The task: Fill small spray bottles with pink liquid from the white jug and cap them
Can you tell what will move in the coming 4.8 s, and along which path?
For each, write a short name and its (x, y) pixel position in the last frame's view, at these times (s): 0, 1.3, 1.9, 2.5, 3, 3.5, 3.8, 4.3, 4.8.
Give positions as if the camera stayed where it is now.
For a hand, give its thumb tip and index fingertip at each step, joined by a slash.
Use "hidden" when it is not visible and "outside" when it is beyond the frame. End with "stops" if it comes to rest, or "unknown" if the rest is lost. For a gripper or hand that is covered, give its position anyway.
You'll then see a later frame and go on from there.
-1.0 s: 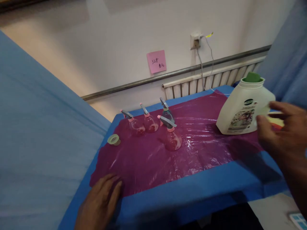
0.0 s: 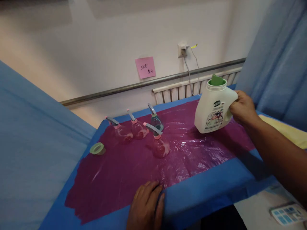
white jug with green spout: (214, 107) (209, 112) stops
left hand: (160, 196)/(163, 187) (165, 197)/(166, 194) (156, 145)/(152, 161) (148, 141)/(155, 163) (149, 142)/(154, 161) (152, 144)/(152, 145) (160, 144)/(155, 133) (157, 141)/(149, 140) (158, 142)/(152, 136)
right hand: (224, 103)/(224, 96) (225, 112)/(229, 97) (169, 134)/(178, 140) (168, 134)/(178, 150) (169, 135)/(177, 151) (171, 132)/(170, 137) (161, 149)/(159, 130) (159, 152)/(158, 132) (159, 154)/(156, 136)

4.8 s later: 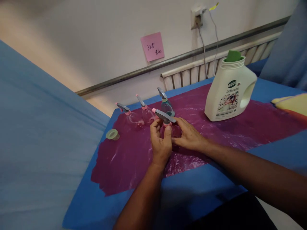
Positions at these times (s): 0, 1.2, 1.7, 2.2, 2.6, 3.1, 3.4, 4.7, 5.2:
clear pink spray bottle body: (174, 132) (174, 131) (174, 132) (174, 131) (173, 131) (172, 131) (172, 131) (172, 127) (171, 127)
grey and pink spray head with tube: (165, 117) (107, 150) (114, 164) (112, 165) (117, 165) (114, 165) stops
left hand: (169, 125)/(162, 120) (122, 148)/(104, 144) (125, 171)/(113, 157) (113, 167)/(110, 158) (114, 167)/(109, 161) (179, 141)/(163, 117) (178, 141)/(167, 122) (177, 132)/(166, 118) (176, 133)/(165, 118)
right hand: (170, 139)/(167, 120) (170, 135)/(168, 121) (170, 135)/(168, 121) (170, 135)/(169, 122) (170, 135)/(169, 121) (177, 124)/(175, 112) (178, 122)/(176, 112) (236, 83)/(237, 84) (237, 79)/(240, 80)

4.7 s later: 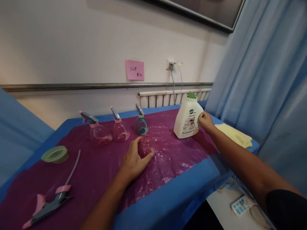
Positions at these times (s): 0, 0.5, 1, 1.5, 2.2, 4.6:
white jug with green spout: (188, 118) (189, 119) (189, 125) (190, 125) (192, 124) (196, 120)
left hand: (152, 151)/(142, 137) (151, 152)/(141, 137) (151, 154)/(144, 137) (151, 155)/(145, 137) (152, 156)/(147, 137) (152, 157)/(148, 137)
right hand: (195, 114)/(195, 115) (195, 111)/(197, 112) (190, 113)/(189, 110) (191, 113)/(190, 110) stops

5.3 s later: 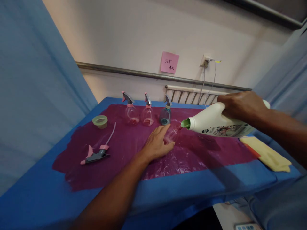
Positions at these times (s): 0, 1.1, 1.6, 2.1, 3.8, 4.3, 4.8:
white jug with green spout: (223, 121) (223, 121) (223, 121) (223, 121) (218, 128) stops
clear pink spray bottle body: (171, 135) (171, 134) (171, 135) (171, 135) (161, 142) stops
left hand: (172, 143)/(171, 125) (172, 143)/(172, 125) (172, 143)/(171, 125) (173, 143)/(171, 125) (153, 133)/(148, 122) (142, 153)/(139, 156) unknown
right hand: (222, 108)/(224, 107) (223, 108)/(222, 107) (222, 108)/(222, 107) (222, 108)/(222, 107) (227, 125)/(226, 123) (207, 150)/(204, 154) (204, 158)/(203, 163)

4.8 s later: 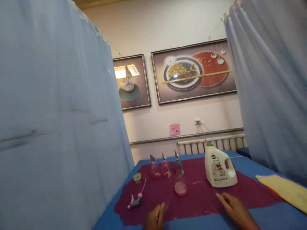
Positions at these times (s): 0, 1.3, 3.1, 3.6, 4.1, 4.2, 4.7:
clear pink spray bottle body: (180, 185) (180, 185) (186, 184) (183, 183) (184, 181) stops
grey and pink spray head with tube: (136, 202) (136, 202) (143, 204) (164, 151) (180, 144) (181, 144) (182, 161)
right hand: (216, 195)/(225, 208) (219, 197)/(228, 210) (147, 199)/(146, 202) (162, 158)/(161, 154) (177, 150)/(179, 148) (178, 149)/(180, 147) (181, 166)/(181, 165)

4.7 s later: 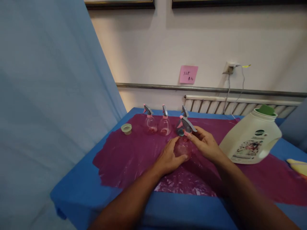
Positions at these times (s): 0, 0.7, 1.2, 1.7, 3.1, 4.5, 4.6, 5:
right hand: (186, 134)/(184, 130) (187, 138)/(184, 133) (187, 139)/(182, 133) (184, 139)/(188, 137) (186, 139)/(193, 125) stops

